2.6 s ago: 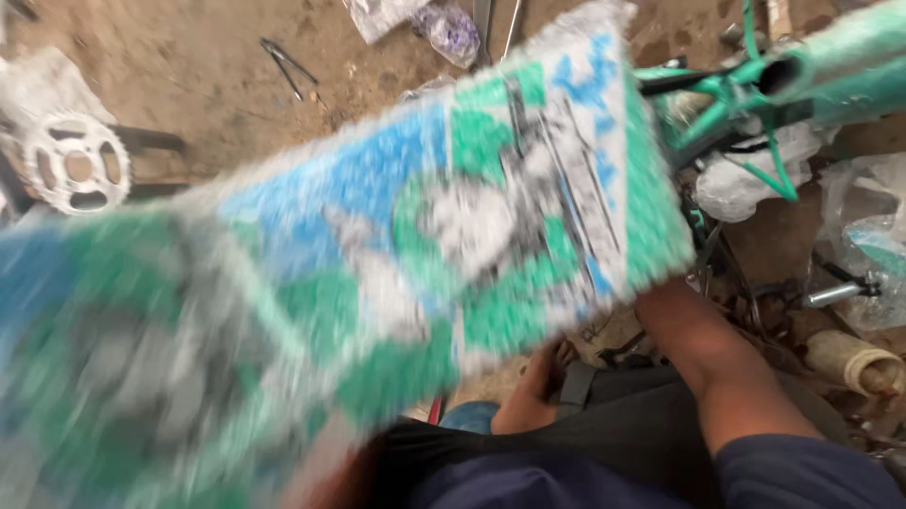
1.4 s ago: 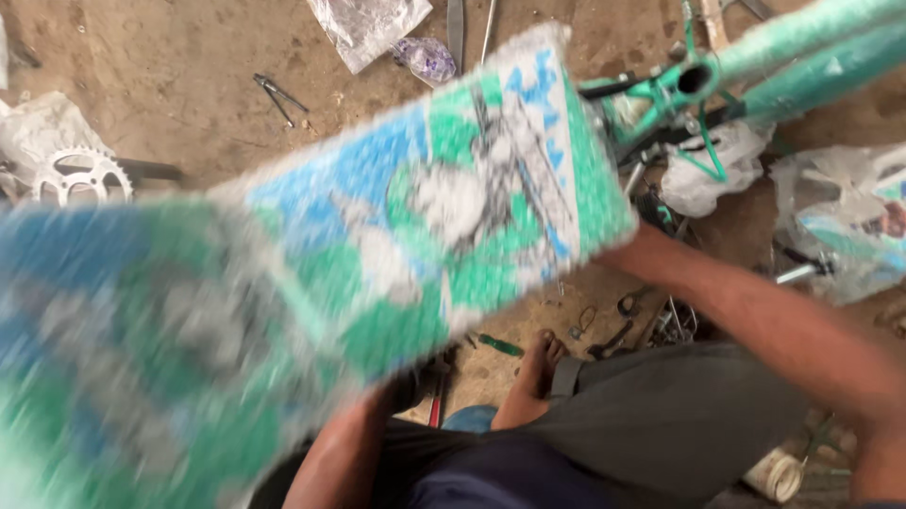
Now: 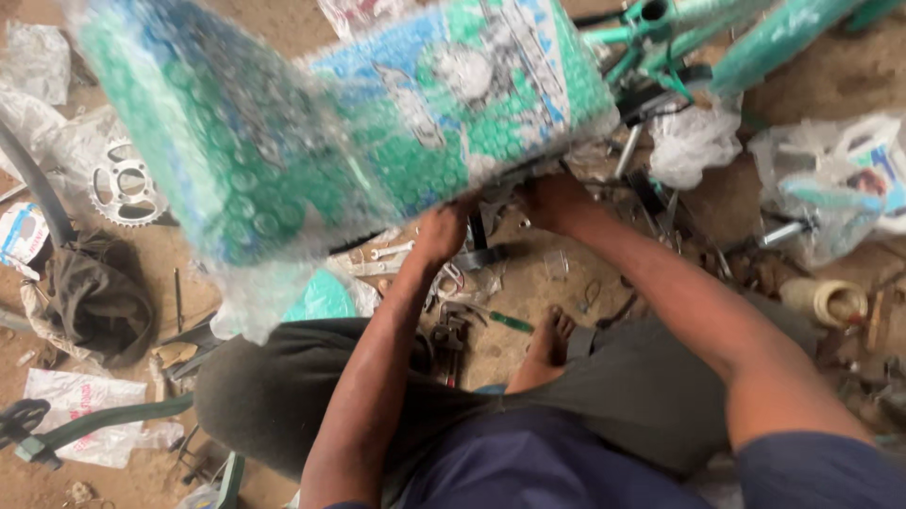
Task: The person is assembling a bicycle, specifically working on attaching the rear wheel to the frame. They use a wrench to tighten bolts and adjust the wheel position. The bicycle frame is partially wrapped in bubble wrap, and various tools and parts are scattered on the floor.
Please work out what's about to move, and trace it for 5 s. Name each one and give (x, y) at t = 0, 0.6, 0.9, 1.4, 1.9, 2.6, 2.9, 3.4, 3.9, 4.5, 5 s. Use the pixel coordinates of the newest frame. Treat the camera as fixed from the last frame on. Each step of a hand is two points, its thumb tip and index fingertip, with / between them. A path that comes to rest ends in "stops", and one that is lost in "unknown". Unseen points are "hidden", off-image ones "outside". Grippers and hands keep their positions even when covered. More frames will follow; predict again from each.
green bubble-wrapped bicycle: (580, 78) (581, 154) (556, 100) (566, 91) (553, 125) (550, 70) (547, 86) (566, 128) (543, 91) (554, 66) (544, 70)
silver combination wrench: hidden hidden hidden hidden hidden (523, 165) (525, 172) (528, 183) (531, 194) (538, 220) (538, 220)
left hand: (467, 203)/(479, 187) (422, 261)/(430, 246) (436, 236)/(446, 220) (461, 196)/(467, 202) (420, 252)/(428, 240) (444, 192)/(459, 181) (452, 184)/(456, 207) (441, 235)/(443, 227) (449, 190)/(449, 199) (439, 195)/(430, 184) (466, 125)/(455, 83)
right hand: (525, 203)/(529, 196) (533, 213)/(522, 197) (517, 203)/(518, 191) (512, 217)/(518, 205) (508, 188)/(496, 175) (520, 203)/(513, 193) (514, 201)/(518, 195) (531, 191)/(523, 169) (539, 218)/(547, 204) (723, 7)/(715, 8) outside

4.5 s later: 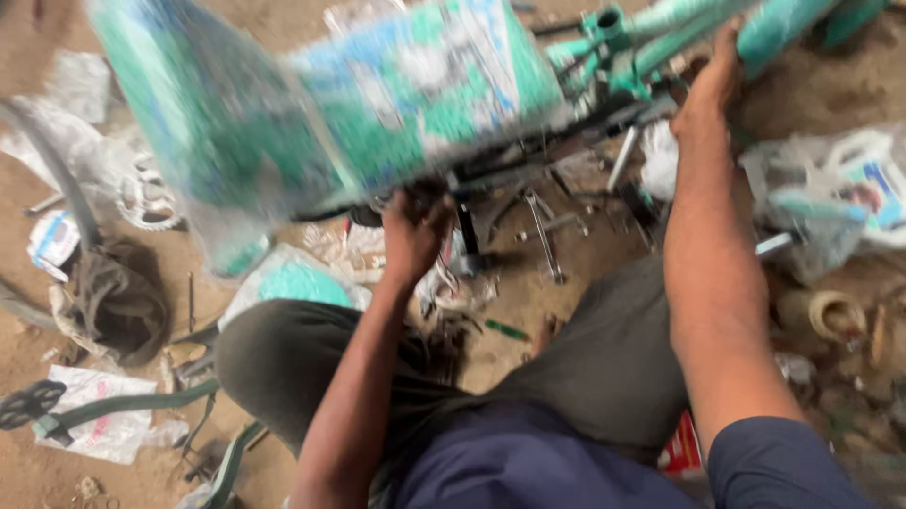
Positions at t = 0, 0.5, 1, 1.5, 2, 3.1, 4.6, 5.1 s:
green bubble-wrapped bicycle: (566, 85) (558, 92) (546, 105) (501, 103) (498, 124) (478, 99) (343, 59) (360, 65)
left hand: (449, 202)/(441, 192) (476, 125)/(466, 85) (406, 107)/(358, 72) (391, 232)/(345, 221) (415, 165)/(407, 141) unknown
right hand: (734, 33)/(727, 36) (749, 7)/outside (730, 3)/outside outside outside (483, 296)/(516, 251) unknown

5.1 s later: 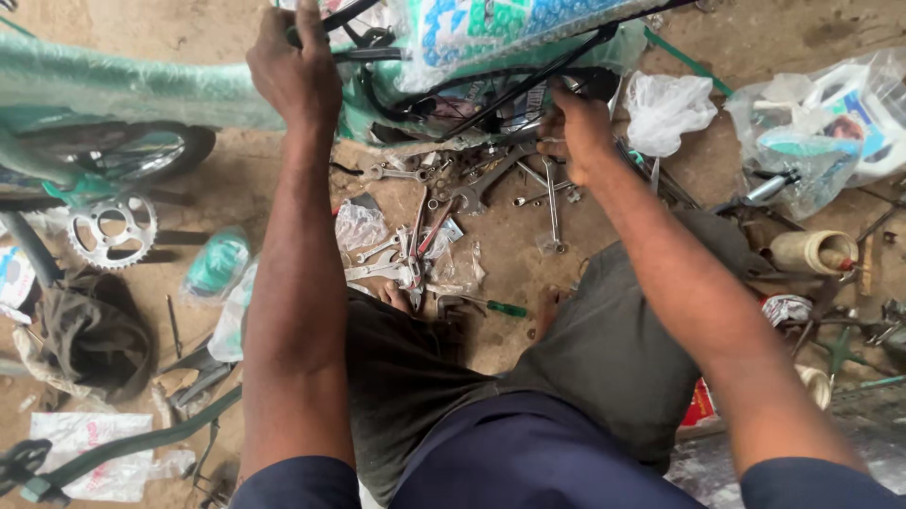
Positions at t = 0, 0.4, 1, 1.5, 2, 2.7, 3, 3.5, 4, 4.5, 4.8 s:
green bubble-wrapped bicycle: (340, 85) (346, 74) (338, 66) (296, 95) (336, 81) (219, 55) (217, 52) (331, 62) (349, 107) (325, 108) (352, 80)
brown cardboard scrap: (548, 105) (548, 105) (548, 105) (548, 105) (548, 105) (548, 105) (526, 105) (532, 115) stops
left hand: outside/(301, 25) outside/(289, 17) outside outside outside outside outside outside (371, 53)/outside (353, 34)/outside outside
right hand: (556, 85)/(554, 98) (580, 61)/(579, 59) (556, 32)/(568, 43) (577, 108)/(586, 105) (544, 178)/(553, 167) (484, 124)/(483, 116) (504, 108)/(510, 83) (569, 119)/(574, 114) (573, 205)/(578, 173) (565, 167)/(572, 133) (569, 141)/(579, 105)

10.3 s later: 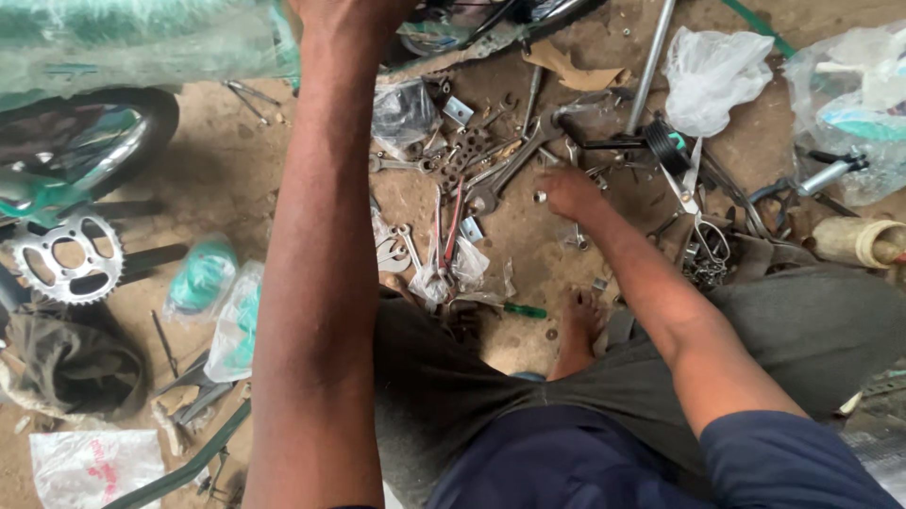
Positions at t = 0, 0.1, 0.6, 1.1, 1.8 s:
green bubble-wrapped bicycle: hidden hidden hidden (305, 15) outside
silver combination wrench: (578, 212) (578, 212) (568, 188) (546, 118) hidden
right hand: (550, 200)/(540, 187) (541, 207)/(536, 196) (560, 177)/(569, 165) (553, 132)/(553, 116) (565, 58)/(586, 48)

